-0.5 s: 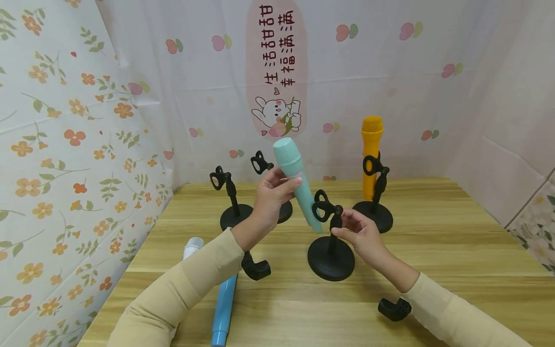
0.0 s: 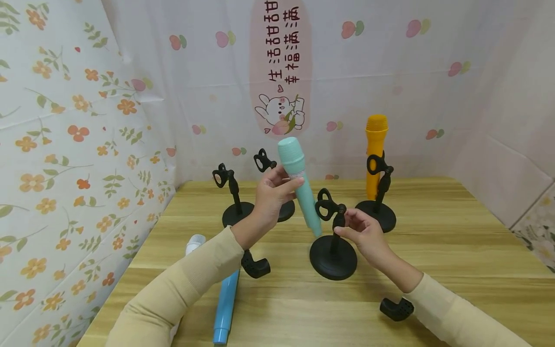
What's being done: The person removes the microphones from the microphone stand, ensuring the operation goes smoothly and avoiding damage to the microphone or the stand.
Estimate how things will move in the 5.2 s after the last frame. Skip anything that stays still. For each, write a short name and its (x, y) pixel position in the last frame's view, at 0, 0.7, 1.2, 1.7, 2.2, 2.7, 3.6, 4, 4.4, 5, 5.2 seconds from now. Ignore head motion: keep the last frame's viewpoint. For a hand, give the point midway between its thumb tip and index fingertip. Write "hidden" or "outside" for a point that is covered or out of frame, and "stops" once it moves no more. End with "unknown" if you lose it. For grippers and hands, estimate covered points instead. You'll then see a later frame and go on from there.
mint green microphone: (303, 188) (299, 195) (293, 203) (291, 214) (288, 226) (287, 237) (286, 258) (286, 268) (284, 274) (283, 281) (282, 282)
black microphone stand: (336, 238) (336, 237) (336, 237) (336, 237) (334, 235) (335, 224) (328, 197) (323, 189) (322, 184) stops
left hand: (302, 172) (298, 176) (294, 182) (294, 190) (293, 201) (292, 211) (290, 230) (291, 238) (291, 245) (290, 254) (289, 255)
right hand: (341, 223) (342, 223) (342, 224) (342, 223) (340, 220) (341, 207) (333, 179) (327, 171) (325, 166) (322, 162) (322, 162)

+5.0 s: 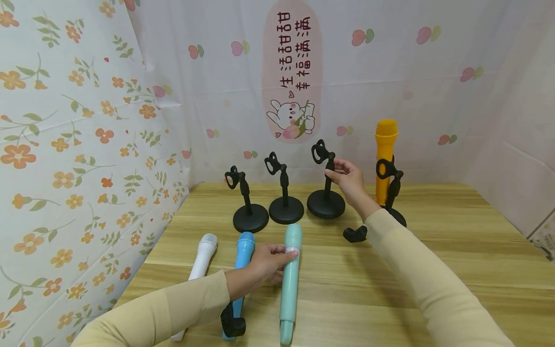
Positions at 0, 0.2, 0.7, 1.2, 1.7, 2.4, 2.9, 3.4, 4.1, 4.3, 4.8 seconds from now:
left hand: (298, 255) (298, 256) (296, 259) (294, 260) (291, 261) (290, 262) (290, 263) (289, 261) (287, 258) stops

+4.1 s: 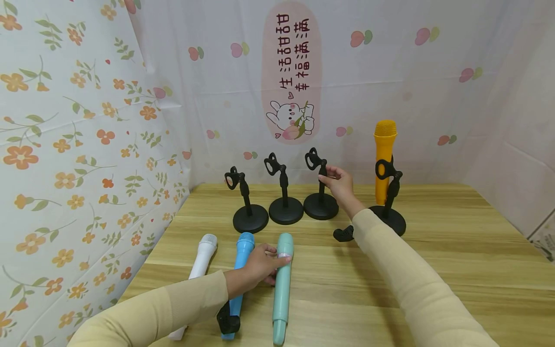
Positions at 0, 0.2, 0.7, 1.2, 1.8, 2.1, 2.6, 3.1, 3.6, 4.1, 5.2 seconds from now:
left hand: (286, 258) (286, 257) (285, 257) (284, 257) (283, 252) (281, 246) (285, 232) (289, 229) (293, 229) (311, 215) (354, 184)
right hand: (325, 171) (325, 171) (325, 171) (325, 171) (330, 170) (334, 172) (339, 176) (347, 183) (356, 193) (367, 201) (399, 205)

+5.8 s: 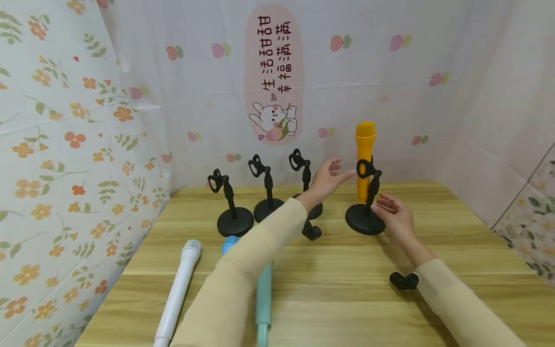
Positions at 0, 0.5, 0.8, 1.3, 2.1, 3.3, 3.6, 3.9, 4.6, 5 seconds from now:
orange microphone: (364, 162) (364, 162) (364, 162) (364, 162) (364, 162) (361, 160) (358, 162) (356, 167) (355, 180) (354, 186)
black microphone stand: (369, 200) (369, 200) (371, 200) (372, 199) (373, 199) (372, 201) (370, 204) (367, 208) (365, 222) (363, 228)
left hand: (352, 165) (365, 152) (367, 148) (368, 148) (368, 149) (365, 146) (362, 148) (360, 153) (359, 167) (358, 174)
right hand: (381, 199) (378, 192) (378, 190) (377, 187) (376, 187) (375, 187) (373, 190) (372, 195) (369, 209) (370, 215)

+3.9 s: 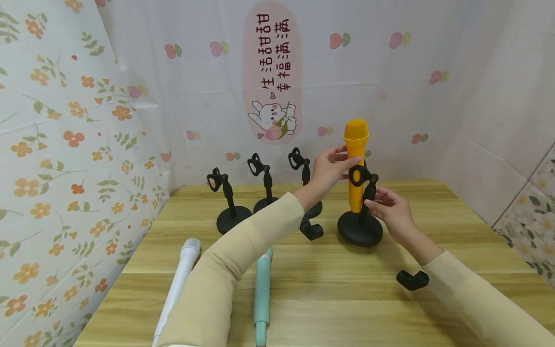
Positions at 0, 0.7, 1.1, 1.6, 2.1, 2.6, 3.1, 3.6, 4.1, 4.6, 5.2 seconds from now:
orange microphone: (356, 166) (354, 179) (353, 185) (354, 192) stops
black microphone stand: (365, 207) (364, 222) (363, 228) (364, 233) stops
left hand: (360, 152) (358, 166) (358, 173) (359, 180) stops
right hand: (371, 194) (368, 207) (369, 214) (370, 221) stops

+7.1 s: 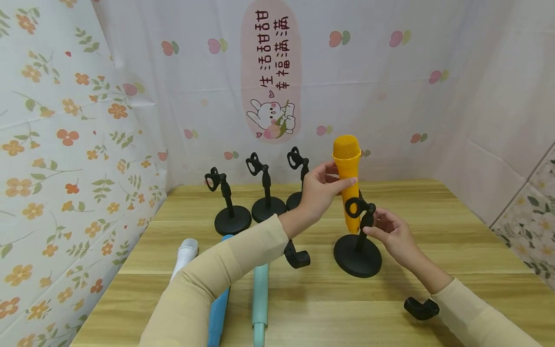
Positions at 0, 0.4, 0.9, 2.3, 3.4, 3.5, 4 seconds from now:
orange microphone: (349, 184) (349, 183) (348, 183) (344, 180) (336, 178) (335, 179) (330, 176)
left hand: (354, 170) (354, 170) (353, 170) (346, 168) (336, 166) (335, 165) (328, 162)

